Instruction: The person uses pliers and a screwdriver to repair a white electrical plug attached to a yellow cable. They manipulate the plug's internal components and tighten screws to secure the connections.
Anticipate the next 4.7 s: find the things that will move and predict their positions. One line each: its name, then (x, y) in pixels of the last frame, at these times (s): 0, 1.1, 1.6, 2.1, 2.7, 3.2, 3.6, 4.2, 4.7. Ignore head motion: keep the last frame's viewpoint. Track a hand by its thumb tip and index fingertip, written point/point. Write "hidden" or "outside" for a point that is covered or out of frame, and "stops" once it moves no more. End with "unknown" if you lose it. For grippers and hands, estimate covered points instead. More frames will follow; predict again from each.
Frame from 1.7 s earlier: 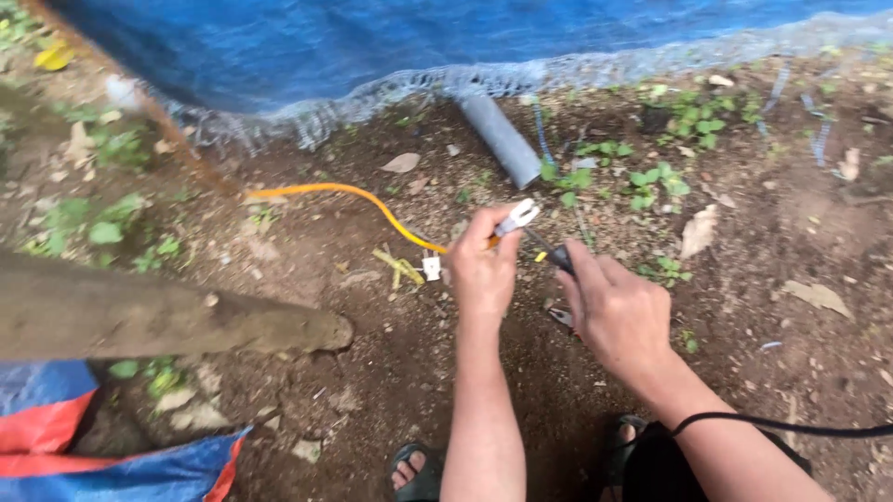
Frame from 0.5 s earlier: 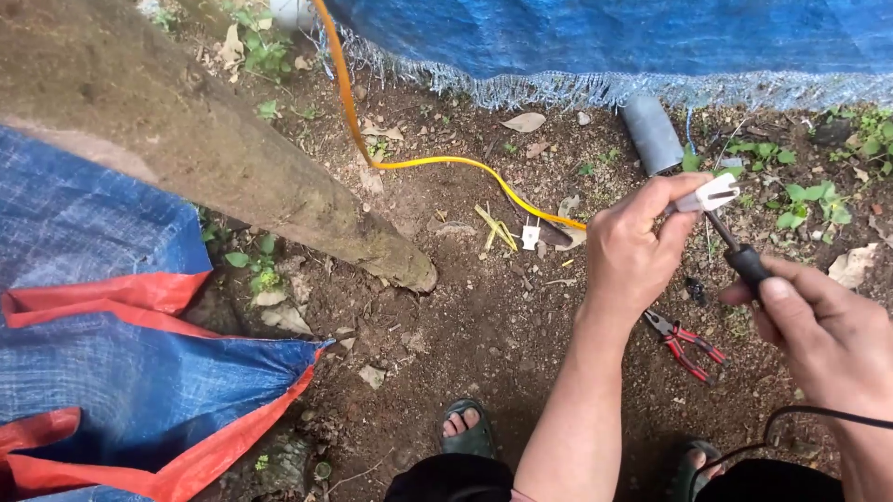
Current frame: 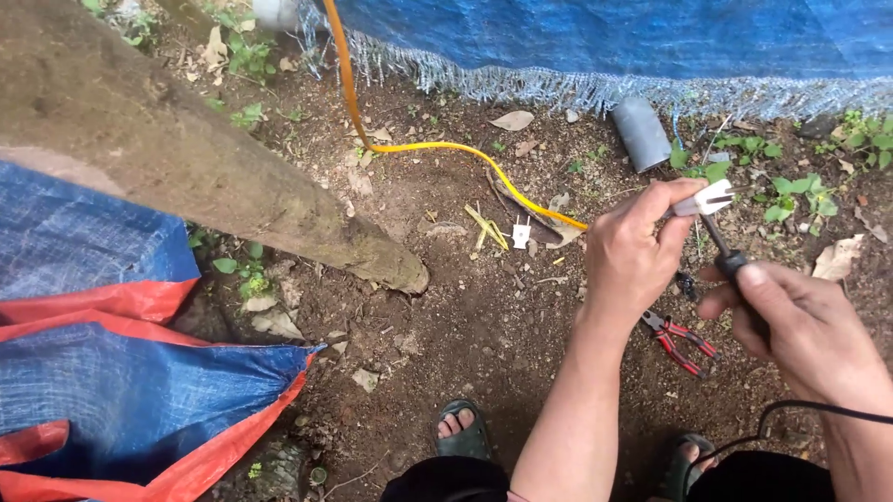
white electrical plug with yellow cable: (705, 199) (722, 202) (730, 204) (737, 206) (750, 209) (758, 210) (758, 209) (745, 203) (728, 204)
black-handled screwdriver: (733, 265) (746, 273) (755, 273) (758, 277) (771, 279) (792, 280) (799, 274) (784, 275) (780, 267)
left hand: (682, 212)/(693, 186) (699, 210)/(712, 190) (704, 213)/(722, 189) (724, 213)/(730, 192) (729, 217)/(747, 194) (743, 226)/(751, 198) (733, 222)/(745, 197) (722, 214)/(730, 195) (712, 216)/(715, 199)
right hand: (744, 270)/(704, 274) (751, 288)/(720, 288) (762, 284)/(725, 284) (765, 286)/(732, 289) (779, 289)/(742, 290) (793, 283)/(763, 305) (780, 285)/(810, 270) (755, 312)/(816, 254) (781, 296)/(820, 267)

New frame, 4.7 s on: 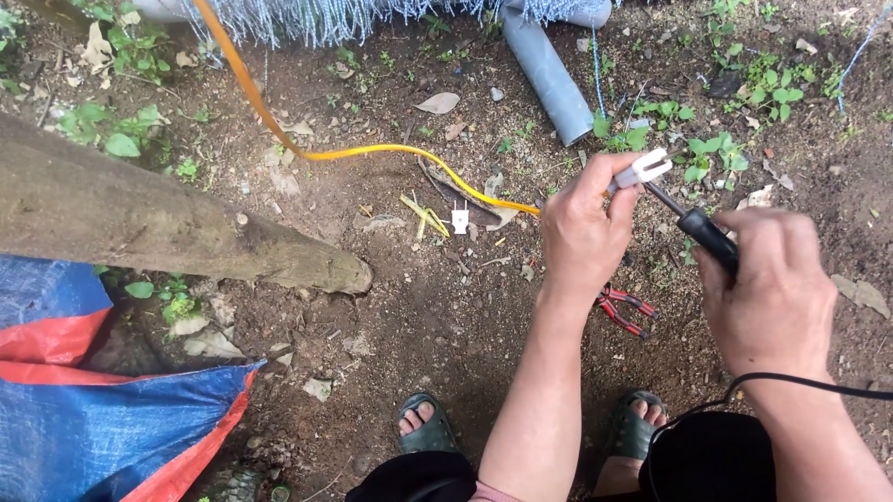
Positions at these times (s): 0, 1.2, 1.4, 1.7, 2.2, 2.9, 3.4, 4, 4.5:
black-handled screwdriver: (698, 226) (682, 227) (681, 228) (685, 230) (682, 234) (683, 230) (683, 230) (691, 232) (681, 233)
right hand: (701, 253)/(731, 222) (681, 243)/(696, 214) (676, 256)/(708, 224) (672, 262)/(715, 218) (671, 255)/(696, 221) (679, 250)/(695, 220) (680, 248)/(698, 222) (680, 246)/(705, 222) (675, 258)/(699, 217)

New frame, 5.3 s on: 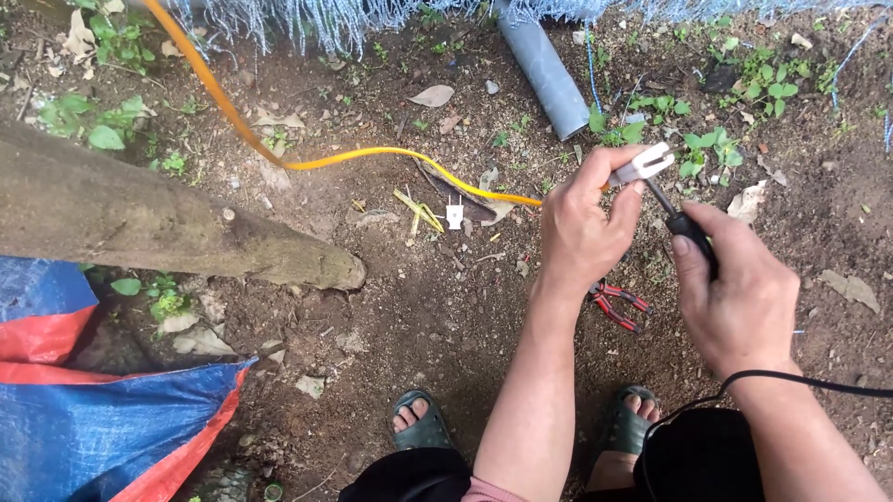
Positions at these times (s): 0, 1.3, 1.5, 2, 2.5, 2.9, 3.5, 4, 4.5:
white electrical plug with yellow cable: (645, 163) (607, 165) (611, 177) (602, 178) (590, 179) (598, 182) stops
black-handled screwdriver: (682, 226) (664, 234) (661, 237) (654, 239) (638, 239) (648, 244) (645, 249) stops
left hand: (628, 185)/(636, 158) (620, 166)/(616, 161) (607, 161)/(622, 166) (571, 156)/(630, 152) (544, 164)/(616, 154) (550, 170)/(625, 160) (554, 179)/(625, 162) (571, 183)/(622, 175) (576, 181)/(626, 172)
right hand: (684, 242)/(691, 206) (658, 251)/(676, 213) (657, 256)/(673, 217) (651, 260)/(666, 217) (635, 255)/(652, 221) (644, 268)/(656, 229) (643, 267)/(660, 239) (634, 264)/(631, 262) (637, 261)/(638, 259)

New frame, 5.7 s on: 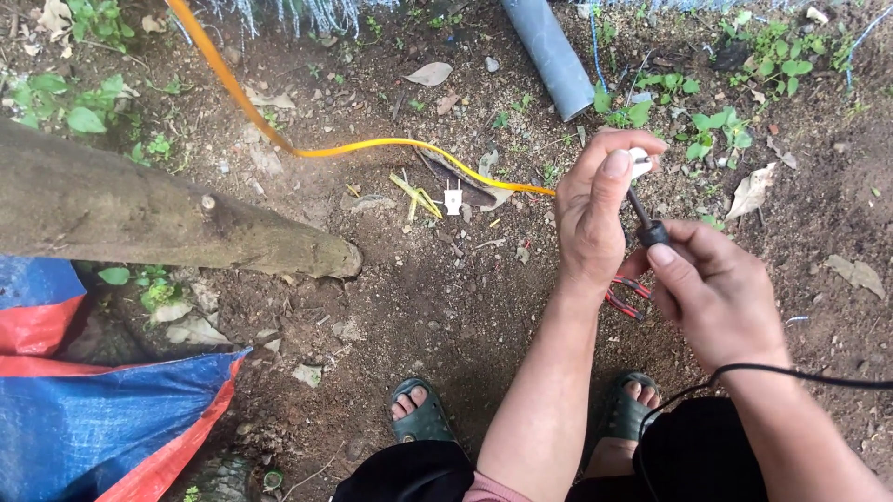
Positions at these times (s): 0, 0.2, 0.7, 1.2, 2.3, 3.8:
white electrical plug with yellow cable: (636, 163) (639, 162) (636, 155) (588, 120) (469, 118) (489, 135)
black-handled screwdriver: (654, 237) (663, 237) (665, 223) (701, 216) (599, 187) (576, 175)
left hand: (617, 158)/(657, 150) (621, 158)/(663, 149) (635, 181)/(658, 115) (609, 138)/(582, 78) (496, 150)/(471, 110) (506, 155)/(499, 132)
right hand: (653, 253)/(648, 241) (644, 263)/(684, 224) (661, 248)/(671, 202) (688, 242)/(686, 195) (617, 232)/(642, 208) (584, 214)/(586, 170)

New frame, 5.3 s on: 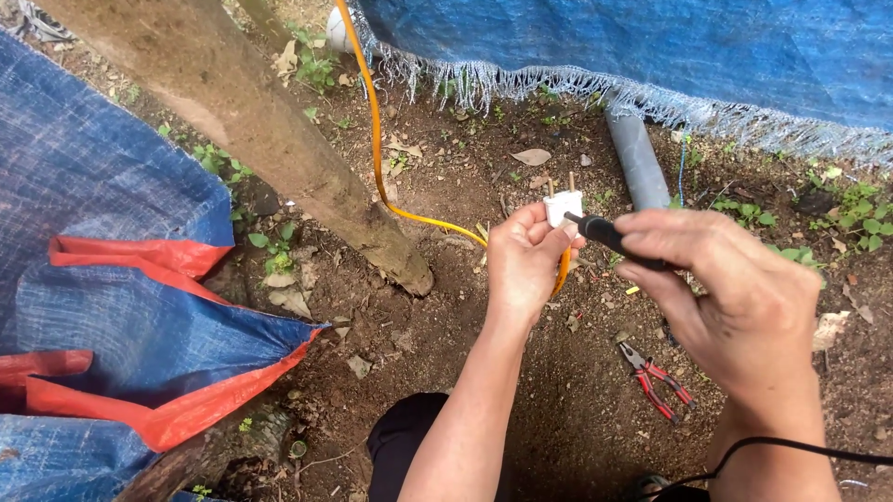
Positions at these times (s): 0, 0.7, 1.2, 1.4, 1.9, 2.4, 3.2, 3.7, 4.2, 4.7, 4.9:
black-handled screwdriver: (610, 236) (614, 234) (613, 241) (606, 239) (610, 239) (608, 237) (618, 240) (631, 241) (617, 245) (623, 241) (674, 239)
right hand: (615, 261)/(629, 248) (597, 262)/(651, 232) (598, 288)/(636, 238) (614, 279)/(637, 257) (598, 280)/(654, 237) (626, 271)/(626, 255) (616, 275)/(659, 243) (625, 283)/(664, 225) (628, 280)/(642, 270) (618, 279)/(674, 239) (701, 263)/(759, 228)

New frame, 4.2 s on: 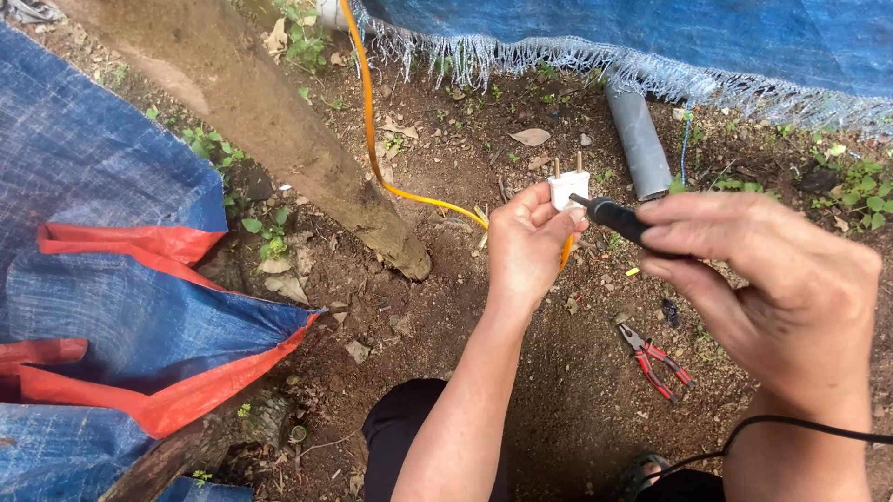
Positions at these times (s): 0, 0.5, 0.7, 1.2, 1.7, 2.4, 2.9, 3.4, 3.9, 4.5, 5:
white electrical plug with yellow cable: (569, 190) (569, 191) (559, 184) (506, 199) (518, 198) (578, 184) stops
black-handled screwdriver: (624, 220) (630, 217) (681, 215) (707, 210) (697, 216) (670, 206) (656, 206) (627, 208) (632, 209) (632, 207) (635, 201)
left hand: (581, 214)/(579, 185) (580, 216)/(576, 184) (570, 214)/(566, 178) (527, 180)/(541, 174) (514, 168)/(555, 183) (579, 209)/(576, 173) (587, 210)/(582, 180) (579, 208)/(576, 183) (583, 209)/(581, 183) stops
right hand: (634, 257)/(649, 246) (623, 257)/(682, 214) (709, 240)/(771, 201) (742, 236)/(814, 196) (726, 239)/(793, 202) (695, 228)/(762, 197) (677, 238)/(751, 202) (644, 233)/(663, 215) (653, 252)/(705, 190) (635, 248)/(664, 207) (638, 238)/(705, 188)

